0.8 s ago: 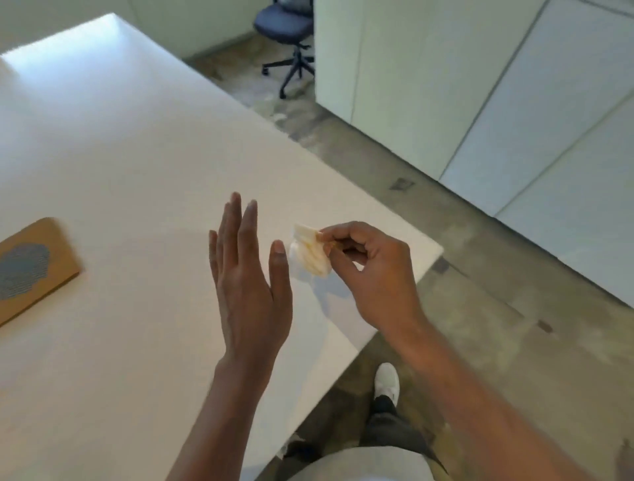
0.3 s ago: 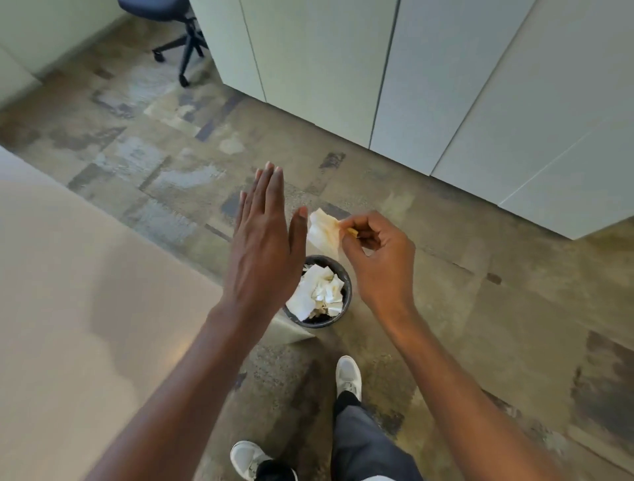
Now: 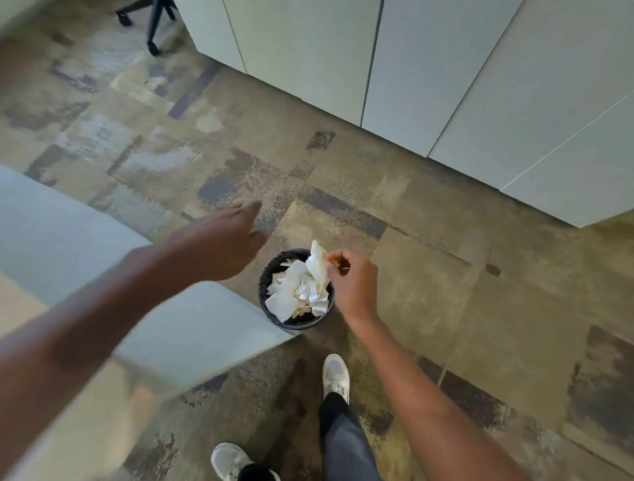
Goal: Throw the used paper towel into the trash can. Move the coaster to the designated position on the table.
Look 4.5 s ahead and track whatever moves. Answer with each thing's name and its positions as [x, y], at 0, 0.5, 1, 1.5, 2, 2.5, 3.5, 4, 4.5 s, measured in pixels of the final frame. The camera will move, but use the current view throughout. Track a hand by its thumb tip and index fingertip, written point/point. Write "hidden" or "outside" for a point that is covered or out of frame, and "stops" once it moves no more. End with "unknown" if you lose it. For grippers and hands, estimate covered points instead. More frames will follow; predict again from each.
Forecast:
stained crumpled paper towel: [317, 262] [300, 271] [296, 268] [281, 272] hidden hidden hidden hidden hidden
left hand: [272, 225]/[262, 195] [208, 238]/[215, 236] [226, 229]/[223, 218] [189, 203]/[162, 152] outside unknown
right hand: [332, 264]/[328, 261] [326, 289]/[320, 289] [322, 276]/[312, 281] [291, 225]/[295, 202] outside unknown

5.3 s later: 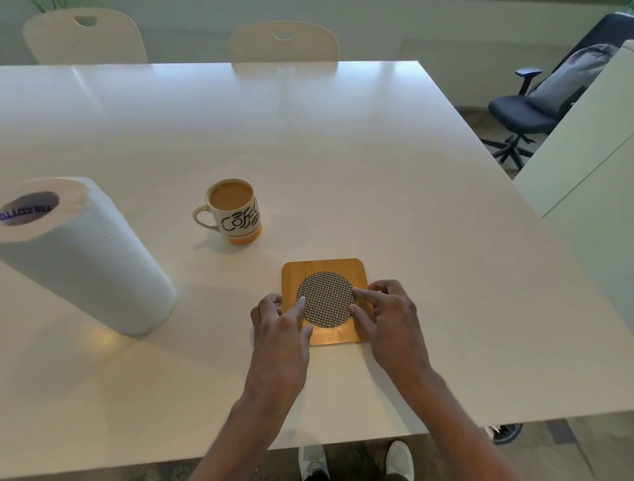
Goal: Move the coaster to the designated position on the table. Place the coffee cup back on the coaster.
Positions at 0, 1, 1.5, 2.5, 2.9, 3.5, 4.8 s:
cream coffee mug with black lettering: [234, 210] [234, 210] [234, 210] [246, 206] [285, 219] [325, 262] [329, 281]
left hand: [310, 322]/[301, 290] [243, 243]/[205, 212] [205, 224]/[176, 203] [206, 204]/[209, 195] [241, 218]/[245, 206] [279, 258]/[290, 245] [287, 282]/[291, 265]
right hand: [353, 305]/[355, 286] [273, 238]/[288, 194] [236, 230]/[244, 175] [250, 218]/[250, 172] [284, 237]/[287, 184] [321, 288]/[328, 229] [330, 310]/[337, 249]

